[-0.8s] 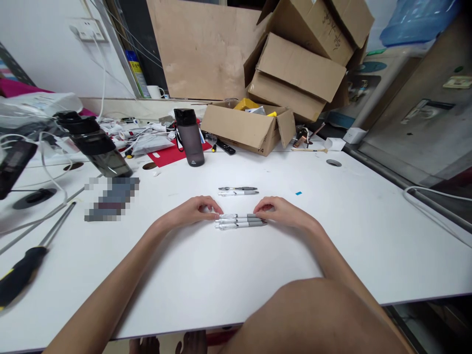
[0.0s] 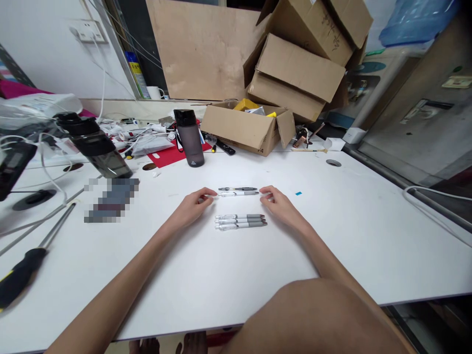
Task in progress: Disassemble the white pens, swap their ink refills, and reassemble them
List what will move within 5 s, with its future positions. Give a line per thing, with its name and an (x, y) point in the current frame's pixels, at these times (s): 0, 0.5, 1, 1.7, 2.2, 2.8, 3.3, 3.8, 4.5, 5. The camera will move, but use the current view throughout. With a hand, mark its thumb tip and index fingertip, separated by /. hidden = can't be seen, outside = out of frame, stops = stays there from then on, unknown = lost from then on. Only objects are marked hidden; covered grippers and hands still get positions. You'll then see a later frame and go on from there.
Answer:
white pen with grey grip: (239, 194) (239, 194) (243, 187) (232, 202) (235, 200) (237, 198) stops
left hand: (214, 198)/(217, 196) (216, 197)/(220, 195) (221, 192)/(224, 183) (231, 202)/(234, 200) (229, 203)/(234, 198) (226, 199)/(227, 203) (224, 198)/(226, 203) (224, 197)/(222, 209) (226, 198)/(226, 208) (226, 196)/(228, 208)
right hand: (263, 198)/(260, 193) (263, 197)/(258, 194) (265, 186)/(264, 181) (247, 202)/(241, 205) (251, 201)/(250, 211) (254, 198)/(253, 208) (250, 199)/(246, 198) (250, 197)/(247, 195) (249, 197)/(244, 197) (250, 197)/(247, 193)

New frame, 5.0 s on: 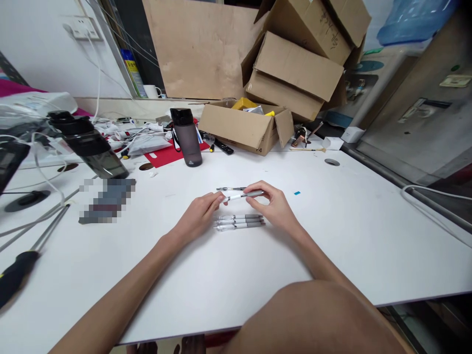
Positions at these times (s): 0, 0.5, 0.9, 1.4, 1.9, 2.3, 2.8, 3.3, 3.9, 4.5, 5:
white pen with grey grip: (235, 196) (232, 195) (230, 193) (230, 195) (232, 197) (229, 193) (225, 192) (226, 195) stops
grey pen grip section: (254, 194) (258, 185) (263, 182) (266, 183) (267, 185) (268, 186) (269, 188) (271, 184) (274, 184) (281, 189) (282, 190)
thin black ink refill: hidden (244, 191) (244, 189) (246, 191) (246, 194) (248, 190) (253, 178) (253, 172) (255, 170) (261, 176) (261, 179)
right hand: (248, 197)/(245, 194) (255, 188)/(254, 183) (261, 183)/(258, 179) (264, 181)/(260, 182) (255, 189)/(253, 202) (259, 184)/(259, 197) (269, 177)/(267, 183) (271, 176)/(268, 176) (274, 173)/(271, 181) (283, 168)/(276, 190) (283, 169)/(277, 192)

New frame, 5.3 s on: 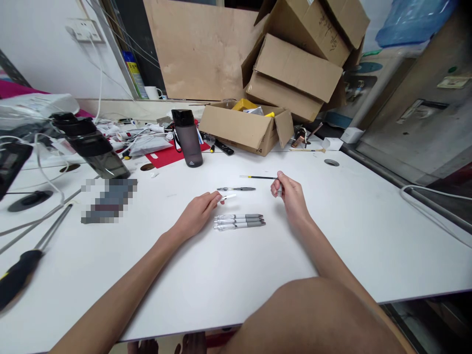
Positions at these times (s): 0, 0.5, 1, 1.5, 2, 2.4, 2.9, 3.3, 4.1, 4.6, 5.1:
grey pen grip section: (280, 189) (273, 187) (273, 184) (275, 184) (273, 186) hidden hidden hidden hidden (267, 182) (263, 184)
thin black ink refill: (259, 177) (254, 174) (253, 175) (254, 182) (253, 184) (251, 186) (247, 192) stops
right hand: (279, 169)/(278, 190) (273, 175)/(271, 184) (271, 178)/(269, 179) (269, 181)/(268, 179) (267, 182)/(266, 180) (265, 184)/(263, 183) (256, 190)/(254, 192) (254, 191)/(254, 195) (259, 186)/(252, 194) (264, 185)/(262, 181) (261, 185)/(260, 181)

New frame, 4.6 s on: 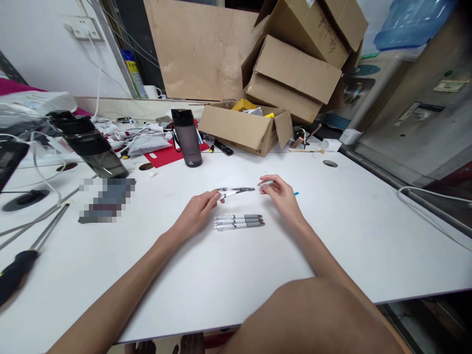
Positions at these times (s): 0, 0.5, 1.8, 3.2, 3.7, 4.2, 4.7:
white pen with grey grip: (229, 194) (229, 195) (236, 198) (239, 202) stops
grey pen grip section: (266, 183) (262, 184) (255, 193) hidden hidden hidden hidden
left hand: (219, 194)/(223, 206) (220, 194)/(223, 206) (225, 198)/(224, 212) stops
right hand: (263, 185)/(261, 181) (260, 185)/(259, 181) (249, 194)/(250, 193) (251, 192)/(248, 198) (253, 194)/(248, 196) stops

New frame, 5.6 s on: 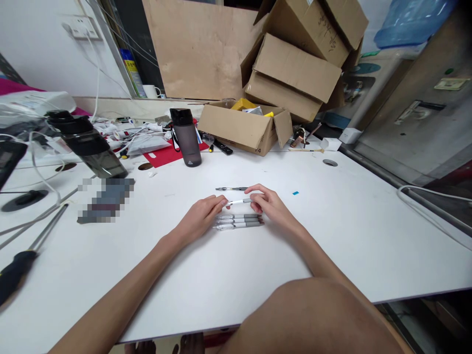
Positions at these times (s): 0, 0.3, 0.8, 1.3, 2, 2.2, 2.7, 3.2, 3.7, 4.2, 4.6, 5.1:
white pen with grey grip: (237, 202) (238, 201) (238, 202) (238, 203) (238, 203) (239, 203) (234, 201) (228, 200) (236, 199) (250, 192) (278, 188) (277, 191)
left hand: (226, 201)/(222, 214) (226, 202)/(222, 215) (226, 202)/(226, 214) (227, 202)/(228, 214) (227, 202)/(227, 215) (227, 202)/(228, 214) (235, 207)/(234, 203) (227, 196)/(228, 196) (236, 206)/(241, 210) (232, 203)/(235, 214) (219, 197)/(223, 205) (217, 197)/(221, 205)
right hand: (252, 197)/(246, 195) (251, 199)/(247, 196) (253, 198)/(246, 197) (252, 201)/(245, 198) (251, 198)/(245, 197) (251, 197)/(244, 199) (251, 192)/(244, 196) (241, 205)/(234, 206) (244, 196)/(239, 196) (270, 175)/(264, 178) (293, 168)/(290, 174) (294, 167)/(294, 182)

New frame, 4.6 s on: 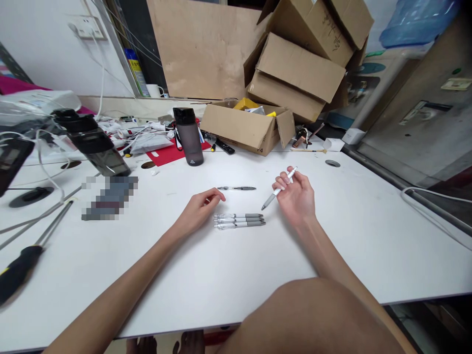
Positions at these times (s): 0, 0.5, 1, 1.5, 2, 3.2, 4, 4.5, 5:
white pen with grey grip: (280, 188) (279, 191) (279, 191) (280, 190) (279, 190) (241, 188) (237, 186) (235, 199) (236, 210)
left hand: (221, 196)/(224, 204) (219, 196)/(223, 204) (219, 200)/(224, 207) (220, 201)/(224, 208) (220, 202)/(224, 208) (224, 197)/(229, 197) (219, 186)/(216, 190) (218, 197)/(217, 201) (218, 207)/(219, 210)
right hand: (296, 168)/(292, 174) (297, 167)/(296, 182) (298, 169)/(296, 180) (300, 168)/(300, 179) (299, 169)/(299, 179) (253, 190)/(249, 189) (260, 184)/(254, 186) (252, 199)/(249, 201) (250, 208)/(247, 211)

